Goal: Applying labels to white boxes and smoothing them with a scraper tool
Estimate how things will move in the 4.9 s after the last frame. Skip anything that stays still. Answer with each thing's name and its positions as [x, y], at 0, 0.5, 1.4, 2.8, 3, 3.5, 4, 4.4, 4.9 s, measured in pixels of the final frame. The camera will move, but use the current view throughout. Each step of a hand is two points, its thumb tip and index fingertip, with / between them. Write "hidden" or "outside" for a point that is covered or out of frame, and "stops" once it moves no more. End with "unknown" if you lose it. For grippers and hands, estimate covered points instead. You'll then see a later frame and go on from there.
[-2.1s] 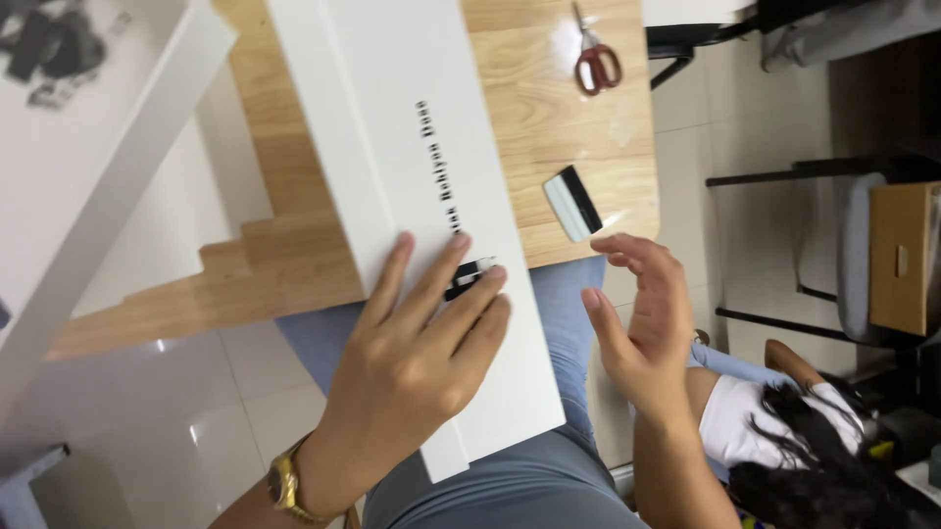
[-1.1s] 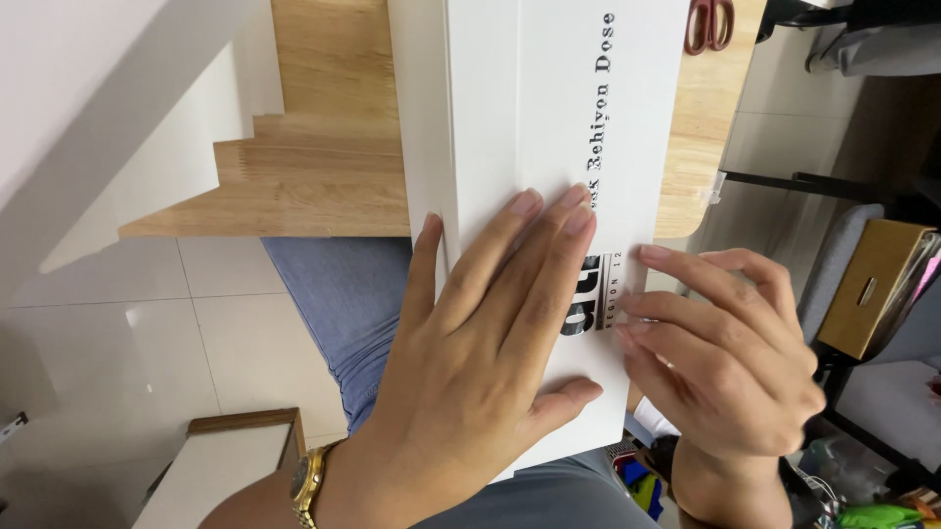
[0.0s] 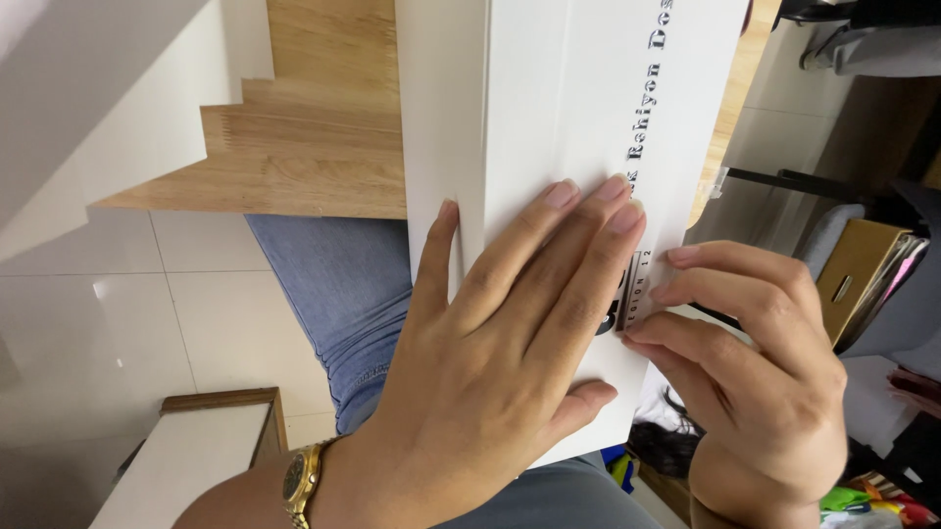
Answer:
thin black sticker strip: [628, 291] [624, 300] [620, 308] hidden hidden hidden hidden [672, 318] [673, 301]
left hand: [596, 384]/[630, 215] [595, 365]/[630, 215] [590, 367]/[628, 217] [585, 350]/[627, 214] [585, 357]/[629, 216] [592, 359]/[630, 214] [584, 359]/[628, 217] [584, 361]/[626, 217] [592, 388]/[623, 216]
right hand: [634, 329]/[637, 323] [641, 310]/[644, 307] [632, 323]/[636, 307] [632, 334]/[636, 311] [633, 332]/[634, 319] [637, 322]/[634, 319] [645, 317]/[631, 312] [647, 299]/[632, 303] [641, 288]/[633, 288]

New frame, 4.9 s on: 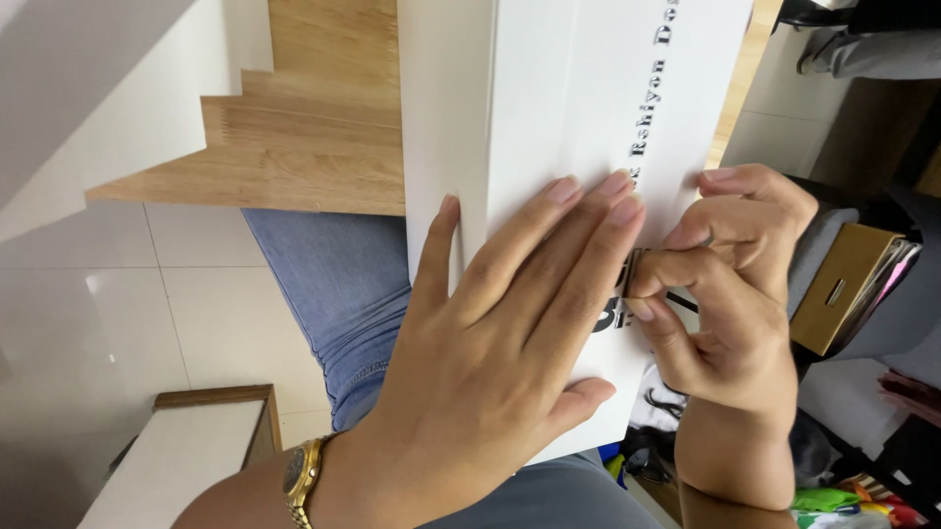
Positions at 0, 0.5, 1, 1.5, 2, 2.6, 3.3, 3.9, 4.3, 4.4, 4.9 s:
white box with black lettering: [556, 220] [566, 221] [568, 218] [570, 215] [567, 213] [591, 208] [609, 182] [609, 185] [617, 188] stops
thin black sticker strip: [675, 298] [631, 278] [632, 284] [634, 286] [634, 285] [639, 276] [655, 276] [650, 278] [652, 276] [652, 276] [652, 284]
left hand: [592, 385]/[628, 212] [605, 378]/[629, 216] [620, 379]/[637, 223] [624, 377]/[641, 225] [615, 378]/[638, 227] [661, 315]/[649, 315] [671, 299]/[654, 332] [658, 292]/[657, 321] [660, 278]/[653, 315] [660, 274]/[657, 313] [658, 250]/[665, 281]
right hand: [643, 285]/[635, 286] [647, 262]/[642, 276] [652, 255]/[646, 269] [651, 248]/[650, 262] [655, 243]/[648, 258] [665, 319]/[657, 319] [672, 321]/[657, 298] [655, 315]/[652, 306] stops

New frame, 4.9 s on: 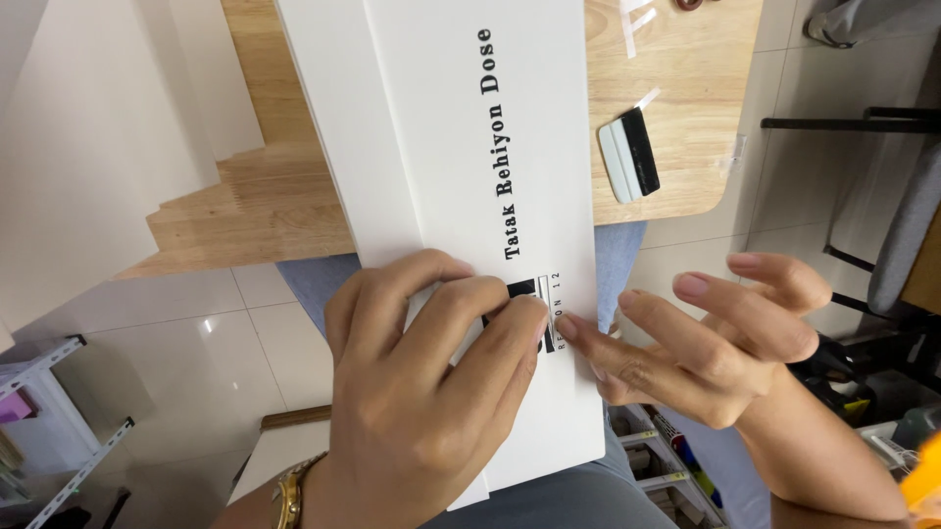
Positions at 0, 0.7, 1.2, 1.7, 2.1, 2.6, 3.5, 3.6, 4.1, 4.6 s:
left hand: [520, 288]/[529, 318] [510, 277]/[531, 318] [515, 275]/[527, 317] [515, 275]/[522, 312] [509, 270]/[521, 309] [505, 263]/[520, 305] [504, 248]/[521, 294] [506, 246]/[518, 294] [519, 244]/[518, 289] [518, 234]/[518, 277]
right hand: [574, 339]/[569, 332] [594, 392]/[563, 341] [598, 391]/[561, 337] stops

